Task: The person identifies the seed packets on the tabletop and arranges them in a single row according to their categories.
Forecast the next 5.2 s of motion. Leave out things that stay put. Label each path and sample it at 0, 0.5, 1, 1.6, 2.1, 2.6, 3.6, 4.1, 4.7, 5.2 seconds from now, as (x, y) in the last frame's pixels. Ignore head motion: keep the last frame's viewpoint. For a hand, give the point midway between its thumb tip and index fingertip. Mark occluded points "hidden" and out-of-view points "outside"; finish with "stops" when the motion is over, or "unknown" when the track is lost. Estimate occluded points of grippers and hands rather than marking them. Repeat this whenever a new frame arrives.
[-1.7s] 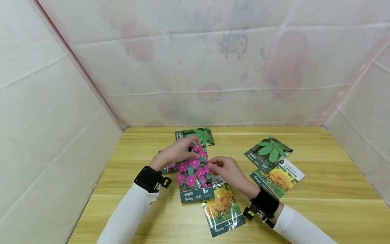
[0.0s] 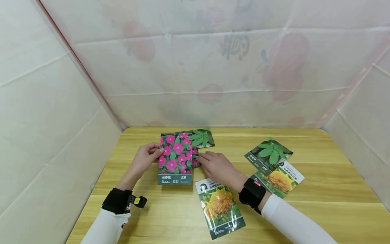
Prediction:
pink flower seed packet: (175, 158) (174, 160) (170, 163) (154, 170) (147, 172) (145, 172) (144, 164) stops
left hand: (159, 150) (157, 151) (153, 153) (140, 161) (133, 164) (130, 167) (135, 161) (174, 149) (193, 152) (195, 153)
right hand: (197, 164) (200, 171) (210, 170) (215, 166) unknown

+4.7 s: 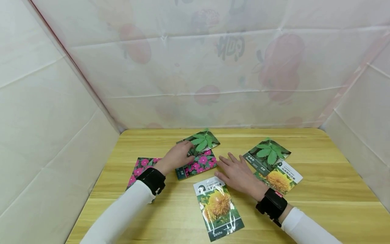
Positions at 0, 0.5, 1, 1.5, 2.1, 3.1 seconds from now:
green leaf seed packet: (199, 144) (199, 143) (199, 143) (198, 139) (202, 140) (209, 145)
left hand: (191, 154) (194, 155) (192, 157) (187, 147) (188, 141) (193, 144)
right hand: (213, 169) (210, 170) (209, 171) (212, 170) (221, 164) (233, 145)

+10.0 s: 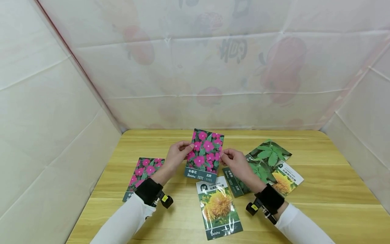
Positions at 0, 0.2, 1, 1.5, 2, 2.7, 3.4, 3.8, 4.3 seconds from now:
pink flower seed packet: (205, 155) (202, 157) (180, 173) (179, 178) (177, 178) (175, 180) stops
green leaf seed packet: (247, 178) (247, 178) (247, 178) (247, 178) (247, 178) (247, 178) (250, 176) (262, 175) (269, 176)
yellow sunflower seed packet: (219, 206) (219, 206) (219, 206) (219, 206) (219, 206) (219, 206) (224, 205) (235, 200) (239, 197)
left hand: (191, 147) (187, 148) (166, 164) (183, 178) (183, 186) (184, 180) (196, 167) stops
right hand: (217, 156) (216, 159) (224, 157) (223, 157) (224, 158) (219, 171) (220, 192) (231, 187) (232, 184)

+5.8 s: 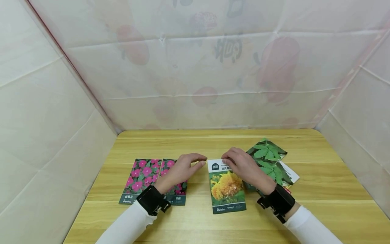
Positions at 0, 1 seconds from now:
yellow sunflower seed packet: (226, 186) (215, 178)
left hand: (203, 162) (197, 156)
right hand: (220, 162) (227, 156)

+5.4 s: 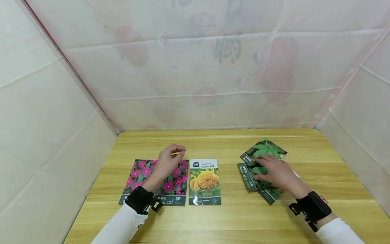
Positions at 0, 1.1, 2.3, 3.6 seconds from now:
green leaf seed packet: (263, 175) (268, 154) (277, 157) (277, 157)
yellow sunflower seed packet: (273, 190) (273, 190) (269, 179) (269, 181)
green leaf seed packet: (264, 150) (276, 143) (288, 144) (288, 144)
right hand: (253, 170) (261, 152) (245, 169) (249, 176)

